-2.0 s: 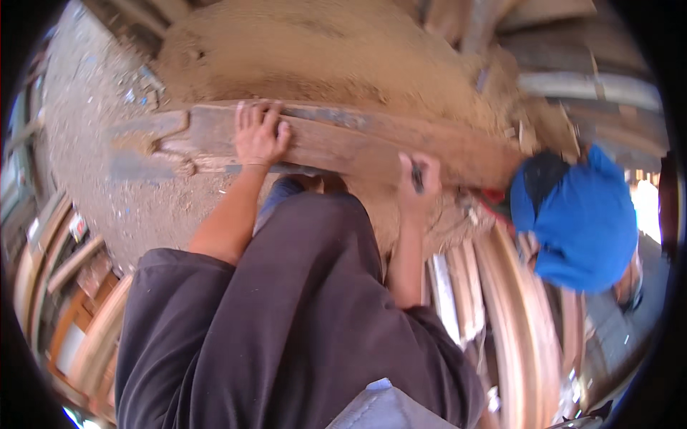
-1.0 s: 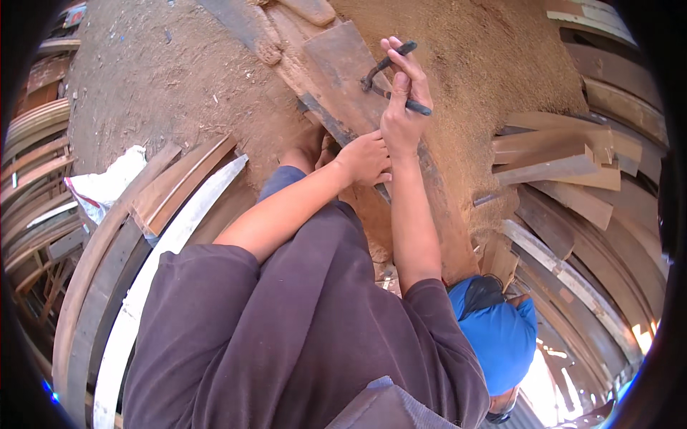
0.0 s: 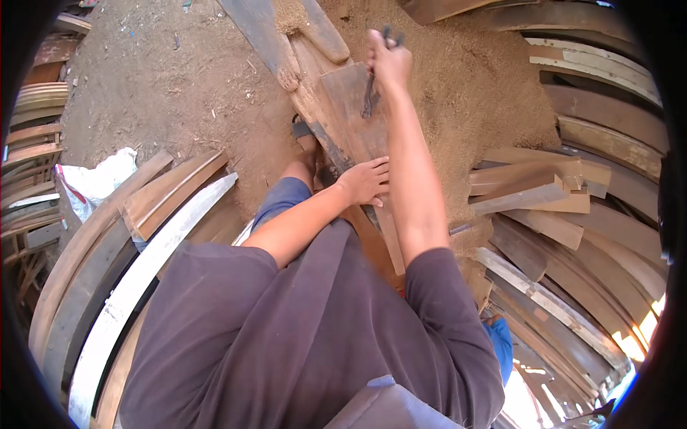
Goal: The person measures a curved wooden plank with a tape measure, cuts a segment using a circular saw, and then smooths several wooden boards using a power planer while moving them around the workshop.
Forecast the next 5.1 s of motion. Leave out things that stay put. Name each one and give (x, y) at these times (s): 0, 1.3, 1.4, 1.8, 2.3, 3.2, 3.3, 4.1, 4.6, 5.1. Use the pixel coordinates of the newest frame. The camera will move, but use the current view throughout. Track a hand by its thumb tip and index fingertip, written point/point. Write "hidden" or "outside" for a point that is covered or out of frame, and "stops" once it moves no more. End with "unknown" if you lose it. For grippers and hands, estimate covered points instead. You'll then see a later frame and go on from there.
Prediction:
wooden plank: (370, 150) (384, 172) (384, 183) (292, 211) (36, 125) (17, 194) hidden (34, 199) (42, 208) (48, 214)
left hand: (383, 203)/(399, 180) (384, 183)/(411, 172) (380, 188)/(411, 175) (295, 209)/(322, 164) (32, 168)/(44, 122) (24, 192)/(31, 181) (21, 191)/(28, 183) (39, 193)/(48, 198) (61, 159)/(69, 158) (51, 205)/(59, 209)
right hand: (376, 38)/(374, 51) (386, 247)/(390, 247) (370, 248)/(376, 248) (339, 227)/(346, 223) (237, 80)/(243, 71) (112, 1)/outside (86, 10)/(88, 9) (56, 94)/(57, 93) (23, 166)/(23, 166) (38, 164)/(39, 163)

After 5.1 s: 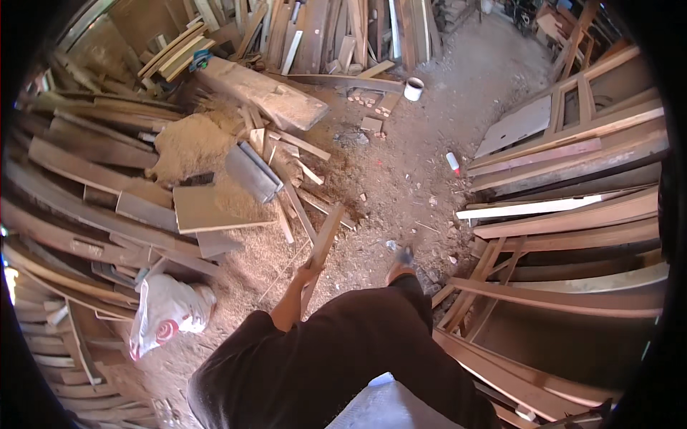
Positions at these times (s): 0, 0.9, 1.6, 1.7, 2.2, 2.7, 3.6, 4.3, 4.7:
wooden plank: (320, 257) (352, 194) (306, 107) (300, 98) (278, 57) (244, 25) (242, 28) (237, 36) (251, 63)
left hand: (325, 268)/(311, 258) (346, 198)/(336, 211) (326, 124)/(319, 139) (326, 115)/(318, 129) (288, 56)/(272, 66) (254, 38)/(237, 44) (255, 47)/(253, 50) (248, 52)/(241, 56) (258, 62)/(248, 66)
right hand: (423, 333)/(423, 333) (430, 98)/(432, 101) (359, 62)/(361, 65) (349, 54)/(351, 58) (290, 29)/(288, 33) (245, 6)/(236, 7) (242, 7)/(234, 6) (225, 20)/(220, 23) (241, 15)/(237, 17)

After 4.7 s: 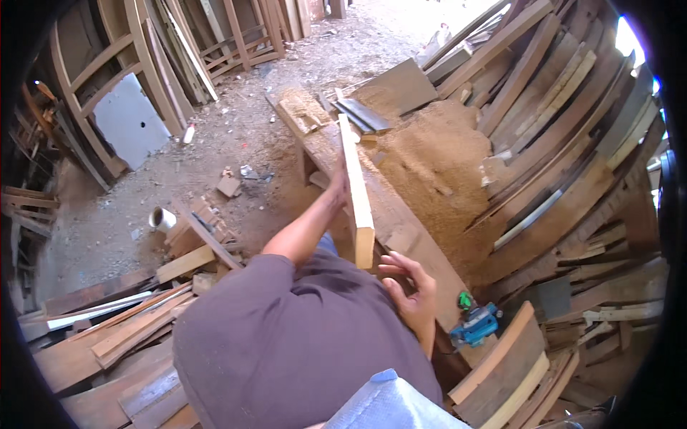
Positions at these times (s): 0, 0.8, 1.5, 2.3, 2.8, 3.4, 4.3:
wooden plank: (355, 188) (370, 195) (366, 199) (367, 143) (368, 164) (342, 167) (302, 128)
left hand: (337, 153)/(358, 161) (349, 165)/(368, 172) (346, 176)/(375, 192) (321, 135)/(317, 126) (346, 120)/(355, 106) (333, 146)/(354, 133) (289, 99)/(310, 102)
right hand: (386, 281)/(397, 253) (391, 286)/(412, 265) (393, 279)/(406, 267) (380, 180)/(399, 183) (395, 197)/(411, 214) (346, 204)/(379, 215) (337, 225)/(344, 208)

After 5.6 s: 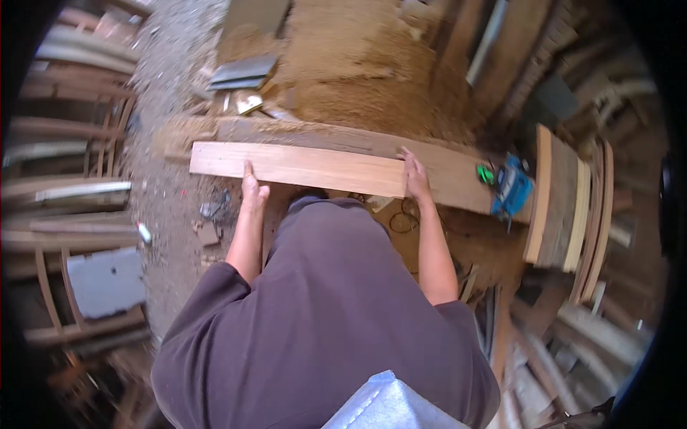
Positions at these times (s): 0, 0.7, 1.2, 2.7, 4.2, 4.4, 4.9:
wooden plank: (301, 168) (262, 205) (306, 169) (310, 172) (318, 141) stops
blue power planer: (511, 188) (511, 188) (511, 188) (504, 183) (392, 188) (353, 183) (262, 178)
small flat wood block: hidden (354, 104) (304, 109) stops
left hand: (245, 158)/(255, 156) (212, 234)/(221, 222) (264, 165)/(269, 161) (407, 184)/(369, 172) (377, 286)/(369, 292) (346, 265)/(338, 269) (328, 259)/(324, 262)
right hand: (404, 156)/(401, 149) (355, 134)/(347, 94) (387, 197)/(367, 166) (515, 165)/(519, 170) (408, 179)/(392, 164) (375, 177)/(358, 160) (286, 166)/(272, 153)

